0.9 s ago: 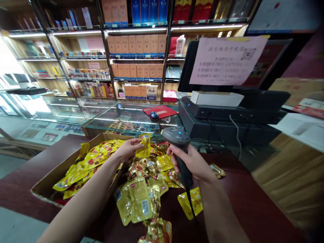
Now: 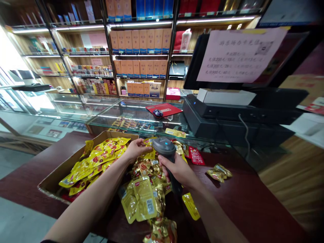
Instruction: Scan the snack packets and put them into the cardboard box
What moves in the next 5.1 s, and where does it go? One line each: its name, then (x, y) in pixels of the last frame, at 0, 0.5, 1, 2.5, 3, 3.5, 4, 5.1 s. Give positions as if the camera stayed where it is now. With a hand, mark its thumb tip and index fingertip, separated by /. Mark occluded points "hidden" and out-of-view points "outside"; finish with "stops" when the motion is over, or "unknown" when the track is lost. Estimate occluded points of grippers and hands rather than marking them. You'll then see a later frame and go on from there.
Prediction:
black barcode scanner: (167, 159) (167, 159) (168, 160) (204, 150) (200, 150) (194, 150) (185, 152) (175, 156)
yellow snack packet: (172, 162) (172, 162) (172, 162) (172, 162) (173, 163) (157, 137) (155, 136) (157, 147)
left hand: (154, 148)/(148, 146) (153, 150)/(149, 145) (152, 149)/(148, 145) (171, 162)/(172, 160) (168, 164)/(170, 159) (157, 139)/(155, 138) (158, 140)/(156, 135) (161, 148)/(159, 148)
right hand: (158, 156)/(161, 164) (157, 156)/(161, 164) (157, 156)/(161, 165) (193, 143)/(192, 153) (189, 143)/(188, 153) (184, 144)/(184, 153) (175, 148)/(176, 155) (166, 153)/(170, 162)

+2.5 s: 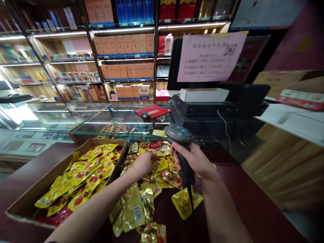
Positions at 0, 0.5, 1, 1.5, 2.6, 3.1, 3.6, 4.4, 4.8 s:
black barcode scanner: (182, 148) (178, 149) (174, 149) (166, 153) (157, 157) (159, 158) (161, 158) (192, 147) (182, 149)
yellow snack packet: (162, 164) (160, 164) (141, 140) (138, 139) (141, 150) (141, 149) (89, 136) hidden hidden
left hand: (158, 164)/(159, 161) (156, 166)/(158, 161) (142, 142)/(141, 141) (143, 143)/(141, 138) (146, 151)/(146, 151) (146, 149)/(145, 149) (95, 141)/(96, 136) (147, 146)/(151, 144) unknown
right hand: (171, 143)/(172, 152) (168, 144)/(169, 153) (164, 145)/(166, 154) (155, 149)/(158, 157) (148, 155)/(153, 164) (149, 155)/(154, 161) (150, 154)/(155, 161) (182, 140)/(182, 150) (171, 144)/(172, 153)

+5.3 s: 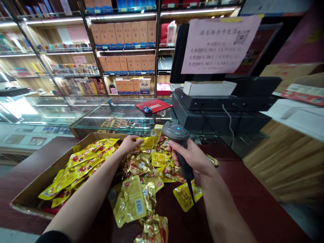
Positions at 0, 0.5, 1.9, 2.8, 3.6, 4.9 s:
black barcode scanner: (179, 146) (167, 150) (161, 153) (172, 150) (183, 144) (162, 151)
yellow snack packet: (160, 159) (160, 159) (160, 159) (160, 159) (160, 159) (148, 147)
small pale gold packet: (156, 134) hidden hidden (153, 139) stops
left hand: (145, 141)/(141, 144) (146, 142)/(144, 141) (142, 138)/(141, 137) (126, 139)/(126, 136) (161, 162)/(163, 154) (153, 149)/(147, 147)
right hand: (168, 141)/(170, 149) (158, 148)/(161, 154) (149, 151)/(155, 155) (161, 145)/(164, 152) (172, 139)/(173, 147) (153, 149)/(156, 155)

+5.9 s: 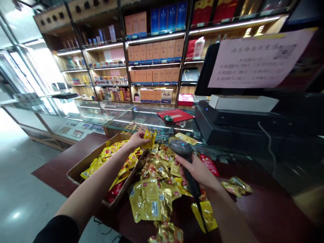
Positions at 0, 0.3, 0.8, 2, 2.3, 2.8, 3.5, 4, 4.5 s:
black barcode scanner: (185, 161) (182, 161) (208, 156) (217, 155) (203, 156) (198, 157) (190, 159) (177, 163) (178, 163)
yellow snack packet: (149, 139) (132, 143) hidden hidden hidden hidden hidden hidden hidden
yellow snack packet: hidden hidden (178, 169) (178, 169) (168, 168) (169, 171) (166, 155) (161, 154) (162, 156)
left hand: (154, 142)/(149, 138) (128, 135)/(123, 132) (169, 149)/(164, 145) (184, 163)/(186, 163) (165, 162)/(167, 164) (171, 168)/(163, 167) (166, 156)/(165, 152) (166, 153)/(163, 153) (167, 154)/(164, 154)
right hand: (174, 155)/(177, 163) (171, 157)/(175, 164) (197, 148)/(197, 157) (206, 147)/(205, 157) (193, 150)/(194, 158) (188, 150)/(189, 159) (181, 154)/(183, 161) (167, 159)/(172, 165) (168, 158)/(173, 165)

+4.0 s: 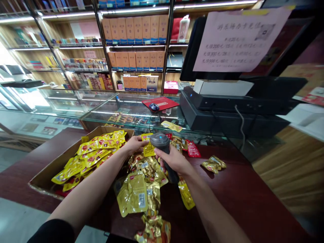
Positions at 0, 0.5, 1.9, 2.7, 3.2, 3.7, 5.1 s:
black barcode scanner: (163, 153) (164, 152) (173, 149) (197, 141) (188, 143) (173, 148) (169, 150)
yellow snack packet: (148, 144) (148, 146) (91, 156) stops
yellow snack packet: hidden hidden hidden (164, 173) (164, 149) (157, 146) (153, 141)
left hand: (152, 142)/(149, 143) (153, 144)/(150, 144) (119, 128)/(118, 125) (168, 178)/(168, 166) (160, 153)/(160, 148) (158, 139)/(155, 131) (157, 143)/(156, 138)
right hand: (153, 150)/(158, 155) (154, 149)/(159, 155) (163, 144)/(166, 150) (186, 135)/(186, 144) (178, 137)/(179, 146) (163, 145)/(166, 150) (159, 147)/(164, 153)

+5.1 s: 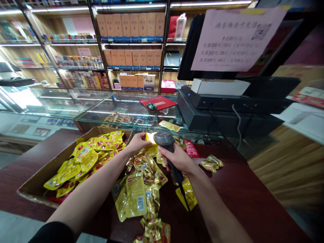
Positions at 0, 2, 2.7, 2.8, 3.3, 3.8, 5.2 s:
black barcode scanner: (168, 151) (210, 141) (166, 151) (165, 151) (165, 151) (166, 152) (170, 153)
yellow snack packet: (151, 142) (63, 165) (63, 165) (63, 165) (63, 165) (63, 165) hidden
yellow snack packet: (187, 195) hidden (149, 145) (149, 145) (147, 145) (147, 145) (93, 133)
right hand: (158, 148)/(163, 154) (200, 135)/(197, 144) (157, 149)/(161, 155) (156, 149)/(161, 155) (156, 149)/(160, 156) (155, 149)/(160, 156) (160, 151)/(163, 158)

